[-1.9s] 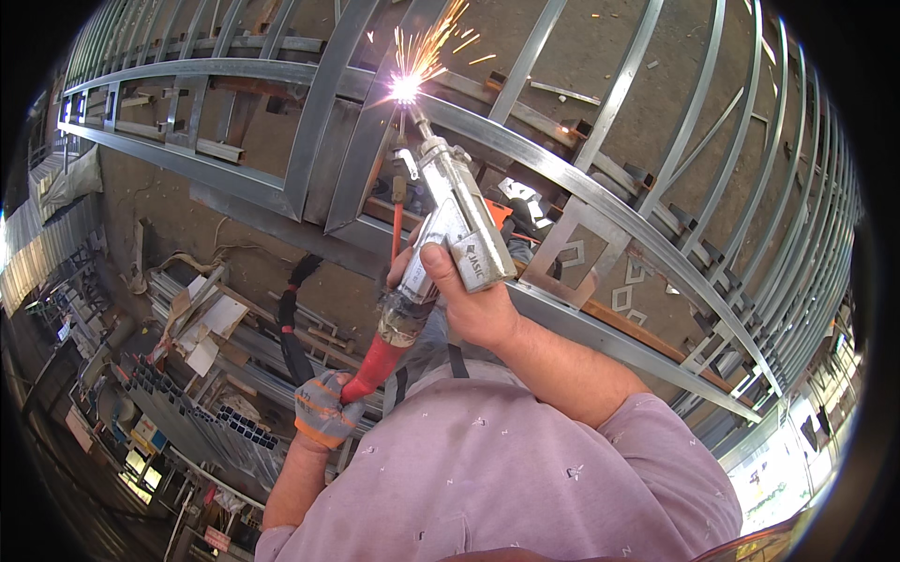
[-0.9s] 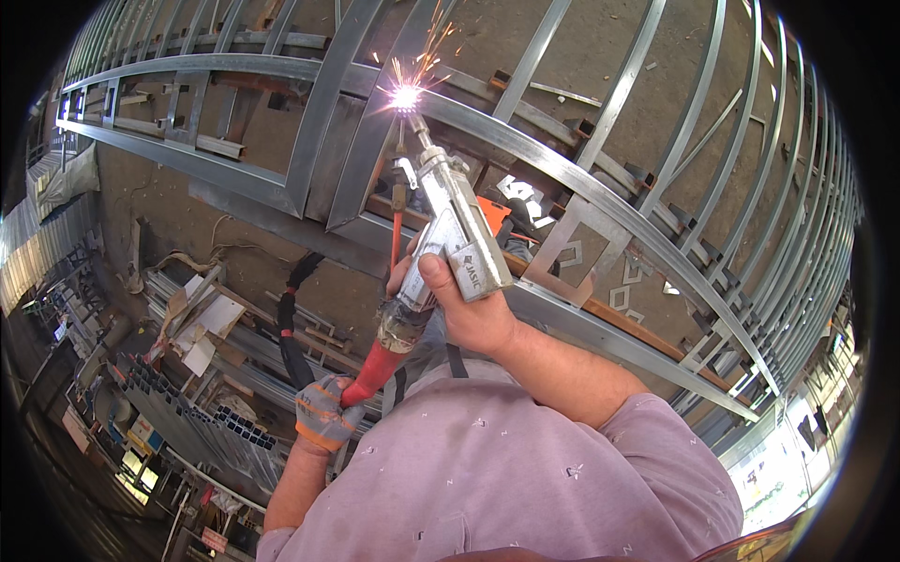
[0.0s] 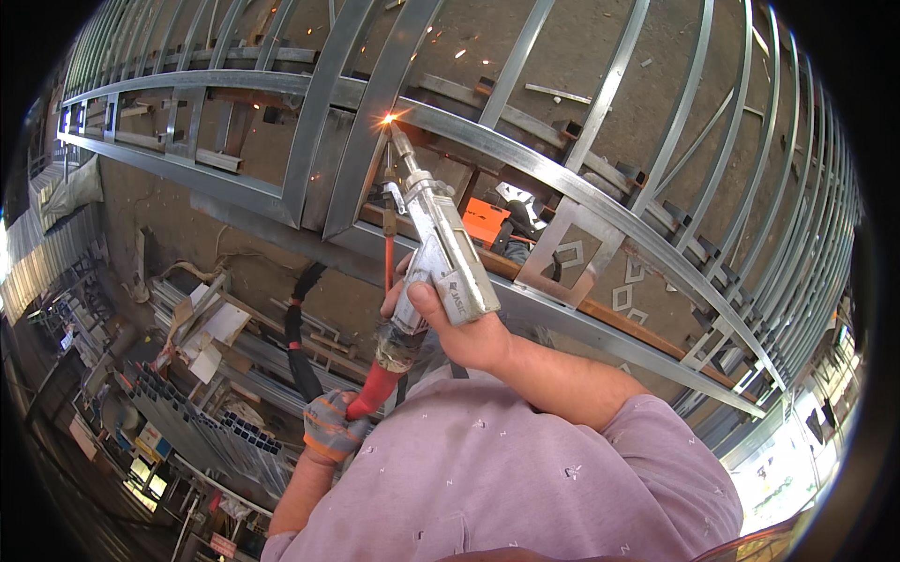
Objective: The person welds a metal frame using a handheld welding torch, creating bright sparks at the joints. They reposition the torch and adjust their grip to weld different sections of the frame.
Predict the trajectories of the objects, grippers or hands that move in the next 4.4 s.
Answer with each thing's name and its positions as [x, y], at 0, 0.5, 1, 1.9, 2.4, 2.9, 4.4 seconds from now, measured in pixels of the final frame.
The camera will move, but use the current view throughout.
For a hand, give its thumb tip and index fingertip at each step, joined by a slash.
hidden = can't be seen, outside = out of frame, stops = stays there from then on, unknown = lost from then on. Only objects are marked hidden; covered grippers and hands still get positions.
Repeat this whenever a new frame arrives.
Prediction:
silver handheld welding torch with hose: [437, 253] [452, 223] [448, 222] [444, 224] [449, 222] [447, 224] [437, 224]
left hand: [361, 416]/[358, 400] [360, 396]/[357, 386] [362, 394]/[360, 384] [362, 396]/[360, 384] [371, 400]/[365, 385] [374, 402]/[366, 386] [368, 406]/[364, 392]
right hand: [409, 287]/[400, 266] [419, 255]/[407, 239] [411, 254]/[401, 247] [406, 254]/[399, 244] [407, 252]/[398, 246] [402, 261]/[398, 244] [396, 263]/[392, 258]

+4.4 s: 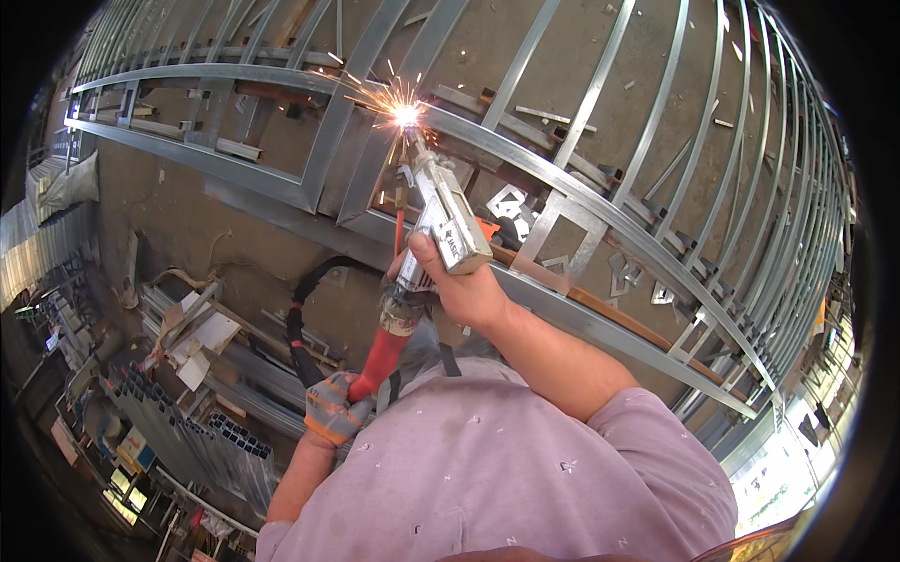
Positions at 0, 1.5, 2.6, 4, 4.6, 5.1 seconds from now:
silver handheld welding torch with hose: [442, 214] [756, 152] [613, 118] [656, 474] [539, 535] [489, 538]
left hand: [367, 395]/[363, 382] [235, 148]/[211, 186] [228, 200]/[208, 210] [302, 113]/[260, 135] [337, 214]/[325, 161] [326, 209]/[325, 156]
right hand: [410, 236]/[403, 237] [766, 201]/[751, 193] [618, 158]/[608, 145] [585, 486]/[623, 456] [494, 527]/[515, 522] [455, 526]/[470, 525]

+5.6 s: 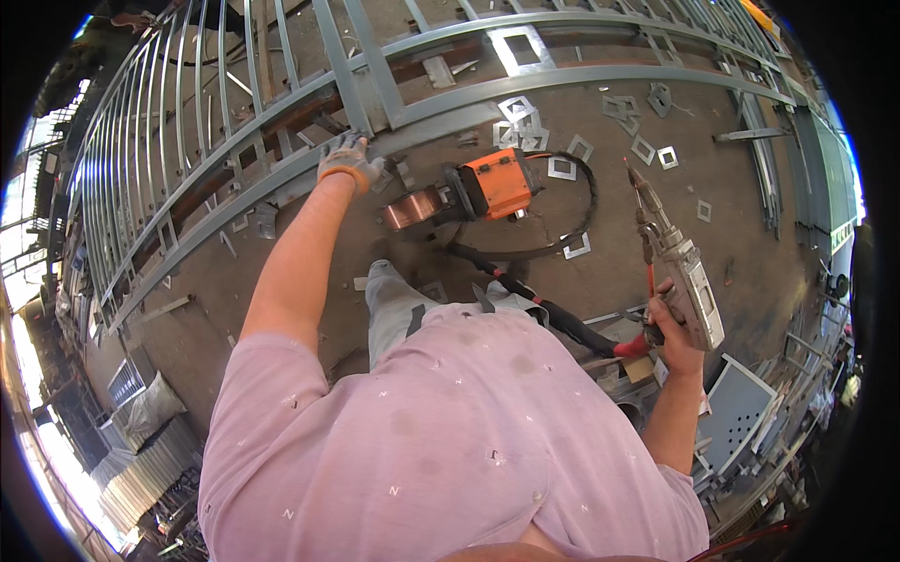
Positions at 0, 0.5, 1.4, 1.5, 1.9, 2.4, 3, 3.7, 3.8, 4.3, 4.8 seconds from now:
silver handheld welding torch with hose: [685, 281] [610, 255] [620, 298] [625, 276] [459, 206] [389, 194] [386, 192] [388, 192] [388, 193] [391, 193] [396, 194]
left hand: [380, 159]/[360, 134] [358, 115]/[351, 90] [365, 129]/[349, 110] [363, 145]/[350, 131] [378, 145]/[370, 152] [314, 219]/[312, 188] [319, 226]/[316, 210] stops
right hand: [649, 304]/[660, 287] [569, 283]/[586, 266] [565, 318]/[590, 297] [572, 299]/[594, 275] [450, 223]/[459, 201] [393, 208]/[405, 183] [388, 207]/[402, 183] [391, 205]/[405, 182] [392, 205]/[405, 182] [394, 202]/[408, 182] [399, 205]/[414, 184]

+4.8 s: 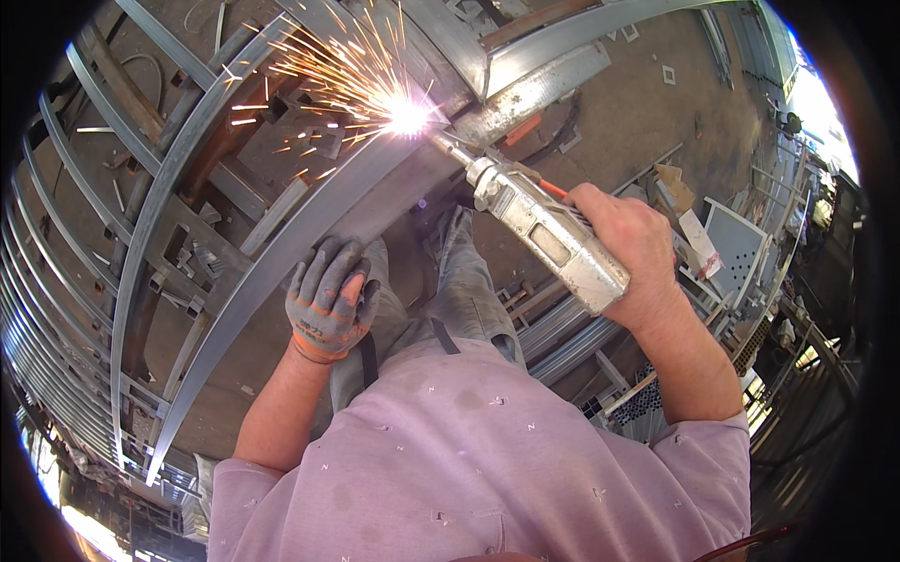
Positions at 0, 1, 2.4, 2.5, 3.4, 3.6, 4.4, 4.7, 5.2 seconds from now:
silver handheld welding torch with hose: [546, 230] [557, 232] [570, 232] [571, 233] [704, 216] [674, 193] [570, 76] [523, 59] [501, 47]
left hand: [366, 281]/[363, 270] [365, 280]/[361, 270] [363, 279]/[363, 265] [363, 279]/[362, 264] [493, 313]/[481, 258] [583, 334]/[565, 261] [321, 11]/outside [326, 6]/outside [323, 9]/outside
right hand: [557, 248]/[578, 213] [569, 246]/[588, 215] [579, 244]/[599, 218] [581, 244]/[599, 218] [665, 286]/[669, 238] [647, 277]/[644, 211] [536, 136]/[542, 96] [497, 110]/[511, 71] [474, 91]/[490, 58]

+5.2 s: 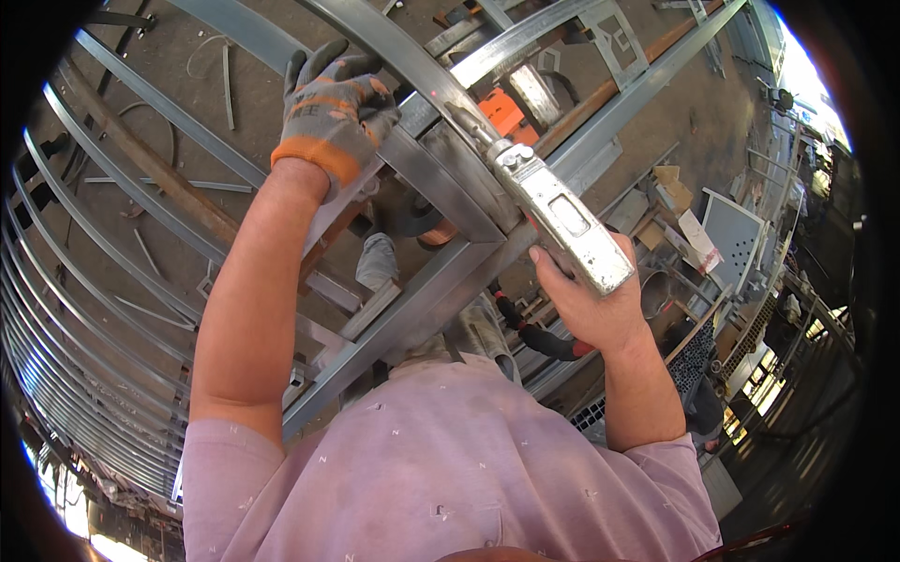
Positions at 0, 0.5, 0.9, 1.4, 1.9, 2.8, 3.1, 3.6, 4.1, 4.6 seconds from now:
silver handheld welding torch with hose: [555, 214] [532, 197] [535, 204] [545, 209] [531, 204] [531, 205] [534, 206] [539, 210] [543, 214] [547, 219]
right hand: [538, 252]/[547, 222] [521, 236]/[528, 204] [532, 238]/[532, 200] [534, 244]/[542, 219] [529, 238]/[530, 211] [530, 236]/[539, 223] [534, 238]/[542, 224] [536, 242]/[546, 231] [541, 245]/[551, 239] [545, 249]/[556, 244]

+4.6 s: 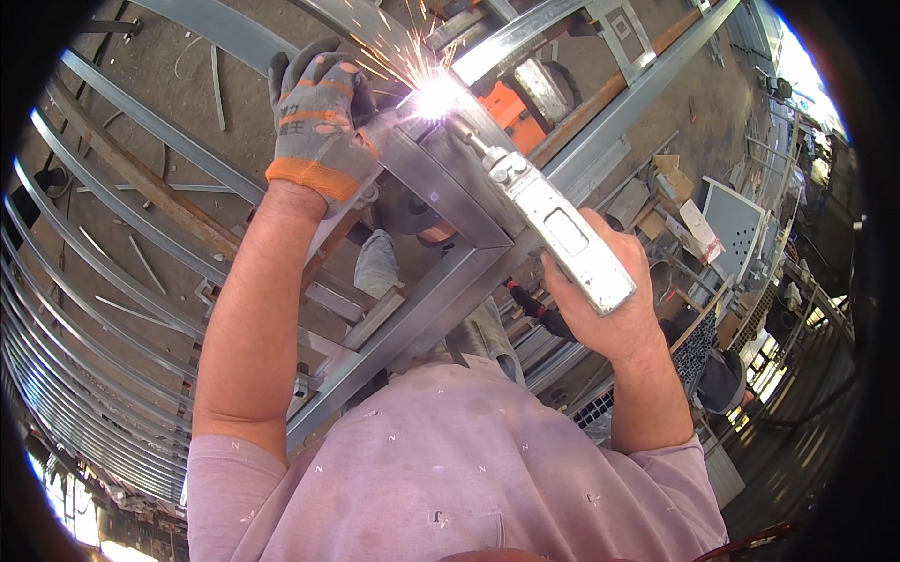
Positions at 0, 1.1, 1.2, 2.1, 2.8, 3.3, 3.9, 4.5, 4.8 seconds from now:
silver handheld welding torch with hose: [557, 225] [565, 233] [571, 240] [511, 248] [503, 253] [507, 255] [514, 259] [520, 267] [522, 269]
left hand: [386, 114]/[357, 74] [337, 269]/[331, 261] [335, 291]/[328, 284] [293, 308]/[280, 296] [294, 309]/[274, 290] [288, 309]/[268, 288] stops
right hand: [555, 257]/[567, 251] [561, 275]/[568, 249] [562, 284]/[568, 251] [512, 276]/[525, 265] [508, 283]/[518, 265] [513, 287]/[526, 273] [514, 286]/[529, 278] [518, 290]/[534, 283] [520, 291]/[537, 288]

